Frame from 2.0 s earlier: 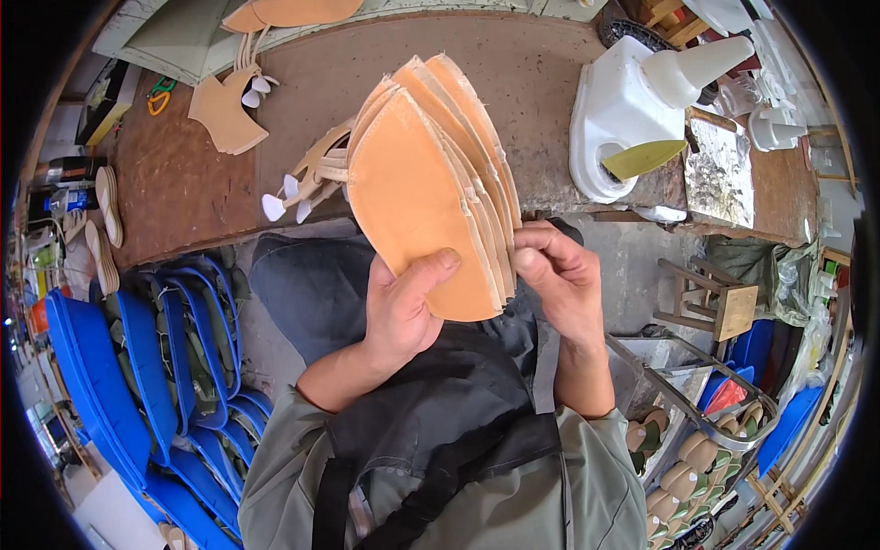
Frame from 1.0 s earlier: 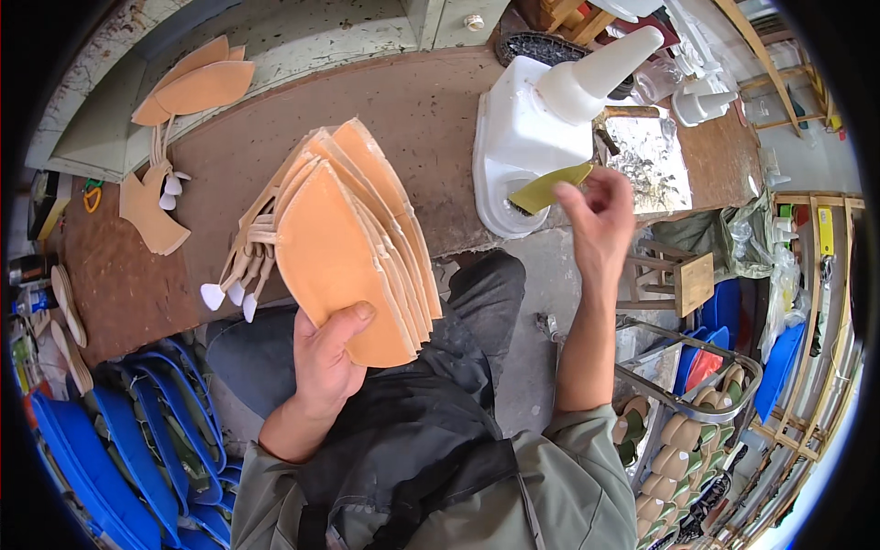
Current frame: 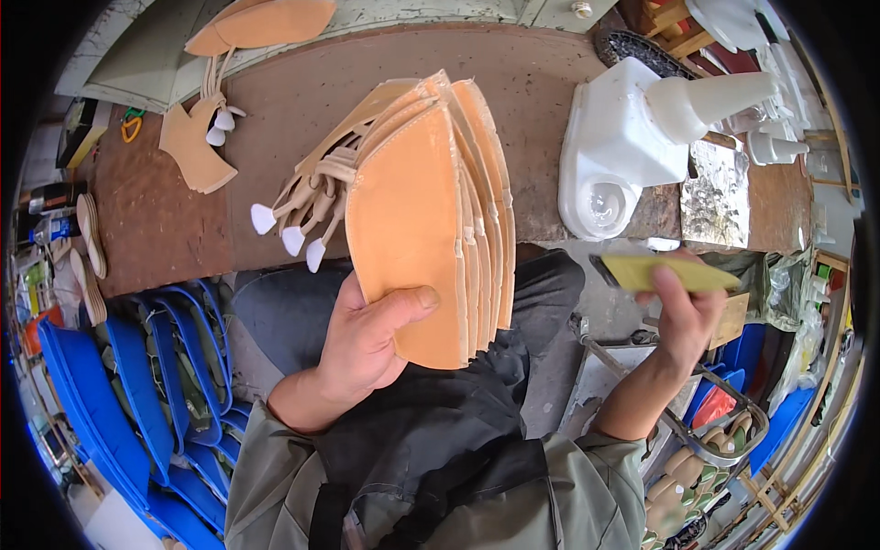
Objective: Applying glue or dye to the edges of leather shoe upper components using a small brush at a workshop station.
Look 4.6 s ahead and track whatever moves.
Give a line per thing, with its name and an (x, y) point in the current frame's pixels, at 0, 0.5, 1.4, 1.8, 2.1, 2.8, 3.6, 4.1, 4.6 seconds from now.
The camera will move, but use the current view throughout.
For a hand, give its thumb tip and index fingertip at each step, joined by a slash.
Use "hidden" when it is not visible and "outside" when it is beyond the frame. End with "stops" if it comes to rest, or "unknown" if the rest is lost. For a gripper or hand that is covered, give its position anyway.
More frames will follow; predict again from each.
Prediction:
stack of tan leather shoe uppers: (419, 227) (439, 227) (415, 237) (407, 233) (379, 236) (371, 250) (358, 244) (339, 273) (376, 249)
yellow-green glue brush: (663, 274) (562, 231) (585, 279) (546, 351) (549, 357) (523, 409) (550, 340) (565, 301) (614, 307)
left hand: (426, 297)/(436, 246) (443, 294)/(452, 251) (431, 313)/(441, 254) (423, 310)/(434, 251) (393, 312)/(404, 246) (383, 312)/(395, 242) (381, 350)/(379, 278) (369, 380)/(355, 308) (389, 352)/(391, 293)
right hand: (658, 273)/(655, 260) (559, 237)/(564, 219) (603, 283)/(597, 248) (546, 375)/(533, 345) (577, 372)/(567, 328) (539, 426)/(540, 412) (531, 333)/(547, 308) (554, 307)/(560, 275) (612, 298)/(607, 266)

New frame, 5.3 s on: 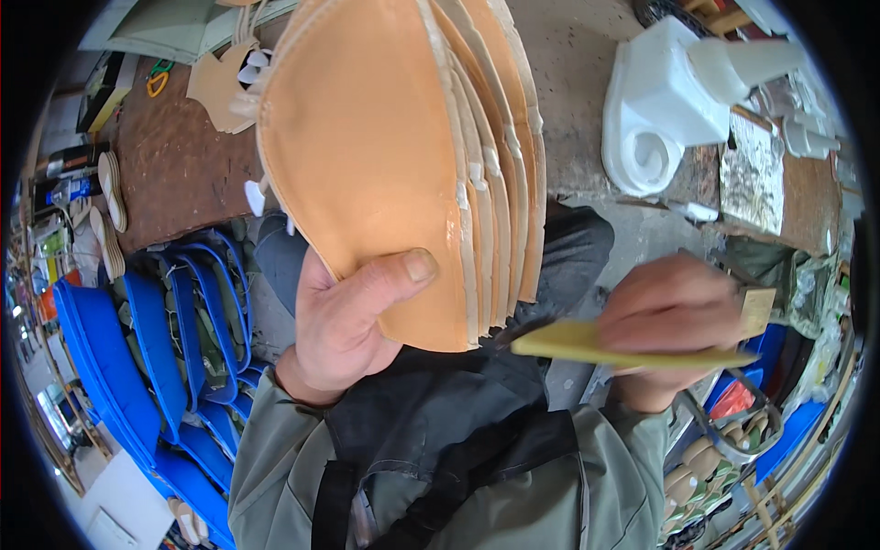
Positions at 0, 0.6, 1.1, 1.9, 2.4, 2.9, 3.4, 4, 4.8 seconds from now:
stack of tan leather shoe uppers: (392, 165) (410, 168) (432, 153) (66, 260) (113, 155) (127, 158) (175, 123) outside (255, 3)
stack of tan leather shoe uppers: (220, 85) (220, 85) (220, 85) (220, 85) (220, 85) (195, 9) (314, 2) outside outside
yellow-green glue brush: (619, 346) (597, 388) (676, 156) (689, 164) stops
left hand: (414, 278)/(425, 189) (406, 243)/(416, 158) (423, 239)/(434, 156) (90, 290)/(85, 226) (125, 173)/(122, 145) (149, 171)/(150, 141) (198, 139)/(201, 111) (283, 5)/outside (297, 10)/outside
right hand: (649, 366)/(619, 329) (617, 397)/(605, 365) (676, 162)/(687, 163) (344, 134)/(355, 124) (298, 16)/(325, 21) (260, 33)/(289, 14) (428, 27)/(458, 33) (429, 62)/(473, 36) (304, 8)/outside

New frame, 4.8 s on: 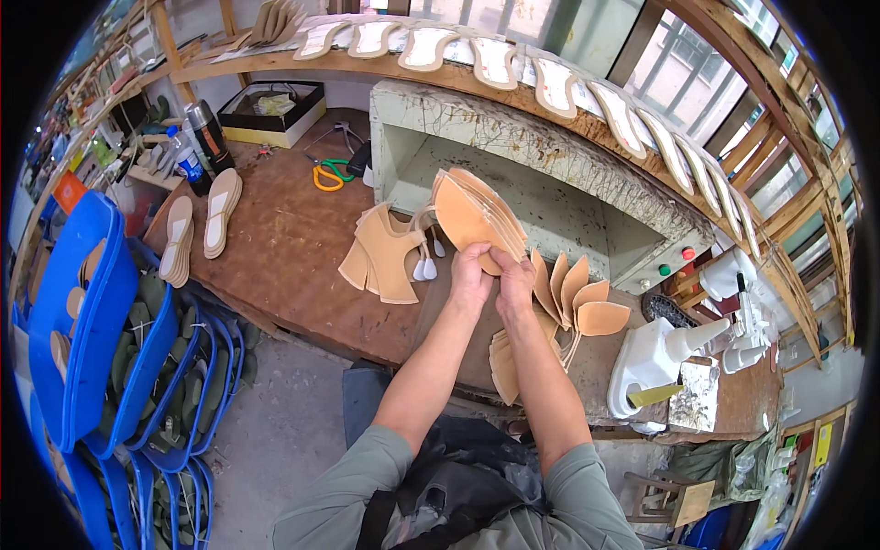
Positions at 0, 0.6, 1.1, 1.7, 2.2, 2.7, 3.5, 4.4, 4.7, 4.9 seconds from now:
stack of tan leather shoe uppers: (474, 220) (505, 209) (519, 205) (516, 205) (520, 231) stops
stack of tan leather shoe uppers: (573, 296) (573, 296) (573, 296) (573, 296) (573, 296) (591, 311) (555, 403) stops
left hand: (485, 242)/(486, 229) (450, 192)/(458, 185) (496, 190)/(496, 189) (501, 244)/(503, 221) (526, 273)/(507, 268) (560, 310)/(569, 275) (488, 414)/(485, 380) (544, 394)/(533, 384) (543, 387)/(534, 382) (544, 385)/(537, 380)
right hand: (495, 248)/(500, 239) (524, 232)/(531, 227) (532, 222)/(537, 223) (525, 231)/(540, 232) (577, 352)/(594, 344) (553, 342)/(576, 315) (553, 399)/(553, 384) (559, 407)/(557, 415) (570, 403)/(558, 412) (573, 398)/(559, 409)

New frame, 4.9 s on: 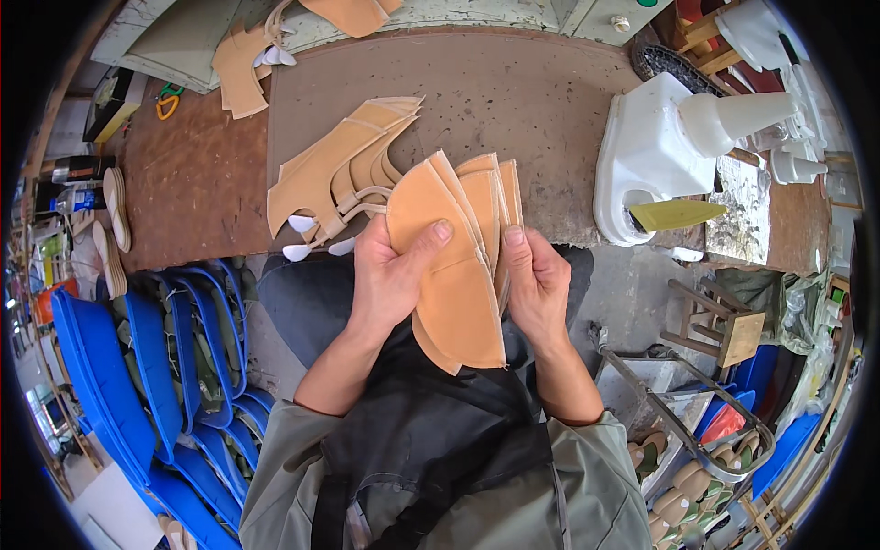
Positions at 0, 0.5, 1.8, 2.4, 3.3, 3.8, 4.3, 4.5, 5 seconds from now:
stack of tan leather shoe uppers: (451, 261) (450, 272) (446, 278) (452, 270) (457, 291) (467, 306) (517, 279) (525, 273) (543, 260)
yellow-green glue brush: (675, 214) (675, 214) (675, 214) (675, 214) (675, 214) (675, 214) (670, 214) (701, 237) (673, 254)
left hand: (444, 224)/(439, 214) (448, 235)/(449, 221) (438, 235)/(447, 224) (441, 231)/(444, 221) (448, 253)/(445, 240) (459, 267)/(471, 239) (480, 253)/(497, 234) (490, 251)/(507, 233) (497, 244)/(513, 224)
right hand: (512, 233)/(500, 250) (509, 229)/(496, 241) (497, 235)/(491, 234) (494, 239)/(490, 249) (487, 248)/(499, 263) (488, 258)/(486, 242) (677, 218)/(696, 220) (696, 231)/(704, 225) (657, 250)/(661, 239)

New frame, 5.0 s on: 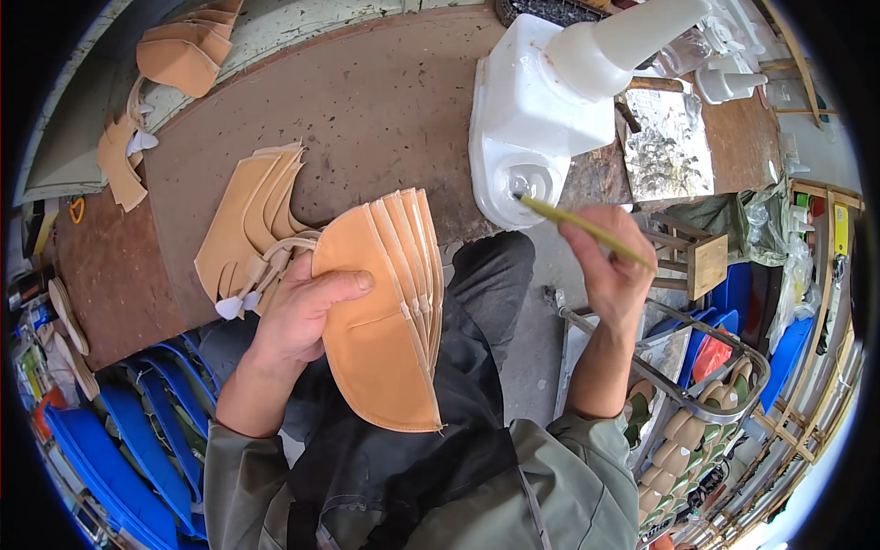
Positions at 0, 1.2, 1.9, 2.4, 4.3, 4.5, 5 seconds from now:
stack of tan leather shoe uppers: (382, 305) (362, 347) (338, 364) (329, 349) (346, 286) (346, 274) (328, 261)
yellow-green glue brush: (583, 227) (402, 231) (478, 210) (472, 269) (564, 184) stops
left hand: (363, 279)/(383, 247) (347, 315)/(369, 275) (320, 327)/(328, 268) (313, 316)/(324, 261) (316, 273)/(322, 225) (317, 270)/(320, 221) (351, 302)/(356, 256)
right hand: (564, 226)/(565, 213) (433, 219)/(433, 195) (470, 179)/(476, 175) (487, 274)/(491, 241) (563, 225)/(590, 207) (397, 324)/(378, 308) (403, 312)/(399, 297)

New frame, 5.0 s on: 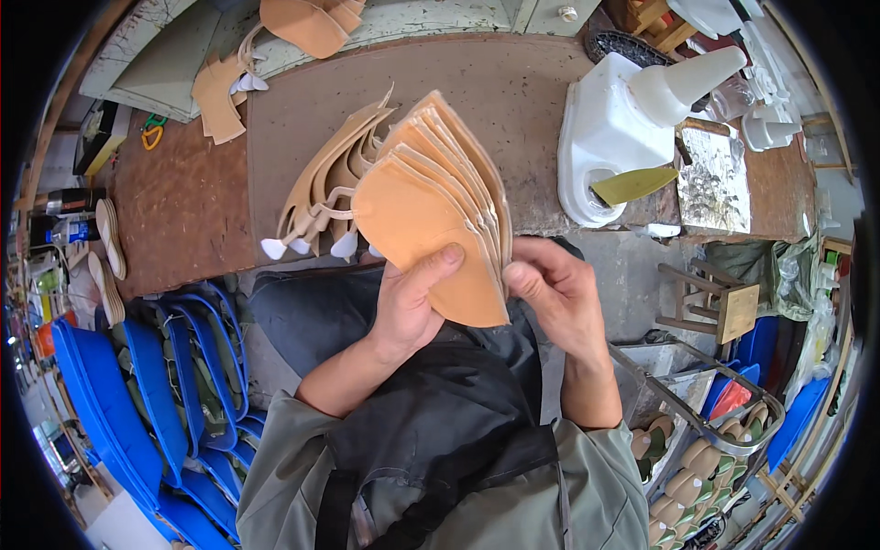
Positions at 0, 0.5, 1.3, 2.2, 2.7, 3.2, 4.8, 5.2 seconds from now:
stack of tan leather shoe uppers: (437, 213) (421, 208) (421, 227) (416, 236) (417, 237) (417, 239) (459, 206) (403, 176)
left hand: (452, 251)/(459, 216) (444, 262)/(445, 222) (452, 289)/(450, 239) (431, 290)/(436, 244) (431, 295)/(425, 245) (431, 296)/(433, 251) (452, 278)/(465, 243) (422, 209)/(410, 164)
right hand: (499, 266)/(492, 257) (491, 262)/(490, 273) (489, 284)/(493, 284) (494, 263)/(481, 270) (484, 274)/(482, 258) (490, 278)/(476, 276) (491, 269)/(490, 224) (432, 255)/(436, 193)

